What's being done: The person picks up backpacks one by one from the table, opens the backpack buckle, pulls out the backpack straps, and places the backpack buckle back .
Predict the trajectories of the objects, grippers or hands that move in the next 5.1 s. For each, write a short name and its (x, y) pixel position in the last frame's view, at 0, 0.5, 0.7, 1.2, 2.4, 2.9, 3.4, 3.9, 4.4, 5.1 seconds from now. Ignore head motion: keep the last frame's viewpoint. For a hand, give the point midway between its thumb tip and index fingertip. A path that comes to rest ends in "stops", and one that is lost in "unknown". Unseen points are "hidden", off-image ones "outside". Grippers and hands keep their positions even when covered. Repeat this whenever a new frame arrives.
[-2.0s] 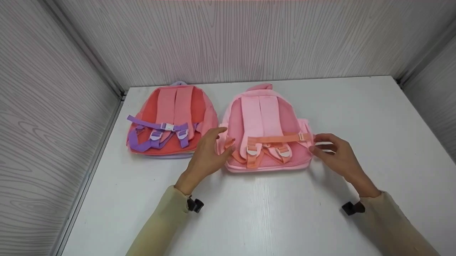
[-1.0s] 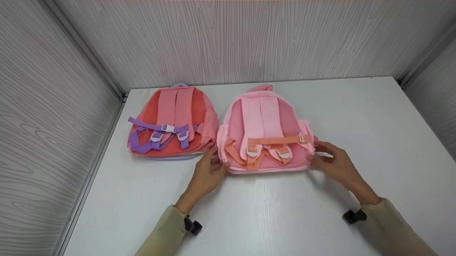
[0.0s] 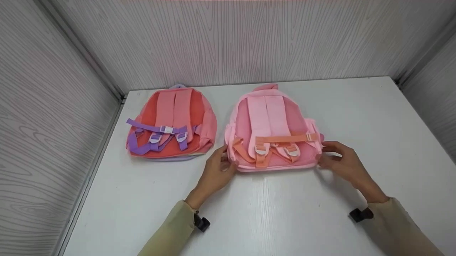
light pink backpack with orange straps: (272, 131) (281, 129) (285, 128) (296, 123) (317, 115) (326, 111) (334, 110) stops
left hand: (230, 150) (239, 146) (242, 145) (254, 140) (278, 131) (291, 131) (300, 129) (298, 126) (291, 120) (258, 115)
right hand: (315, 146) (323, 145) (326, 145) (337, 142) (359, 135) (371, 132) (382, 130) (384, 128) (391, 117) (329, 108)

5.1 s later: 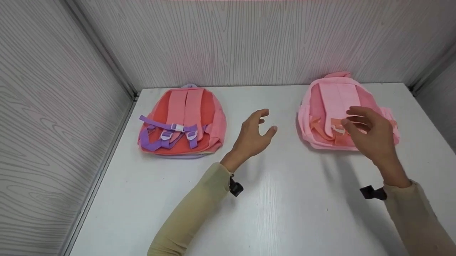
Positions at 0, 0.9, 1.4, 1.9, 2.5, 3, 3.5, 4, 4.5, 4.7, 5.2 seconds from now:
coral backpack with purple straps: (183, 122) (183, 122) (183, 122) (183, 122) (183, 122) (184, 122) (184, 122) (190, 123) (200, 125) (204, 125) (213, 127)
left hand: (269, 116) (198, 114) (167, 114) (144, 119) (131, 129) (137, 134) (139, 133) (146, 136) (158, 139) (163, 139) (172, 142)
right hand: (341, 112) (269, 117) (242, 121) (225, 130) (217, 134) (216, 136) (215, 136) (220, 135) (229, 135) (234, 136) (244, 138)

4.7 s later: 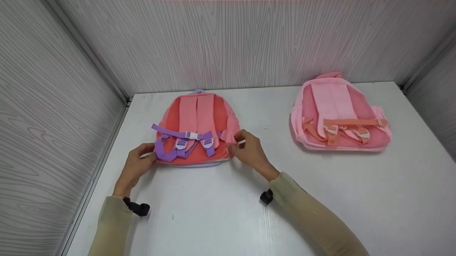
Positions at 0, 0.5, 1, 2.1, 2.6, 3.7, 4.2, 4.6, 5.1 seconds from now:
coral backpack with purple straps: (197, 129) (206, 131) (216, 133) (235, 137) (242, 138) (251, 140) stops
left hand: (156, 145) (165, 148) (176, 151) (195, 154) (202, 156) (210, 159) (203, 153) (203, 145) (214, 139)
right hand: (227, 139) (237, 142) (249, 147) (272, 151) (280, 153) (288, 152) (289, 147) (286, 138) (271, 136)

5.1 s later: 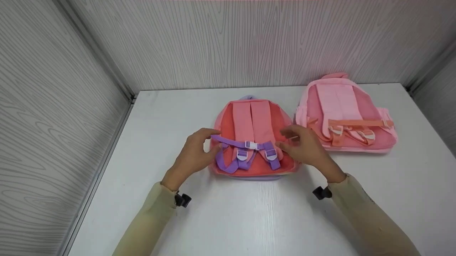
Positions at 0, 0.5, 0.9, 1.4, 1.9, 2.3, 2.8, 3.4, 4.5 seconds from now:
left hand: (218, 136) (234, 135) (241, 138) (247, 141) stops
right hand: (276, 135) (262, 136) (254, 141) (249, 143) stops

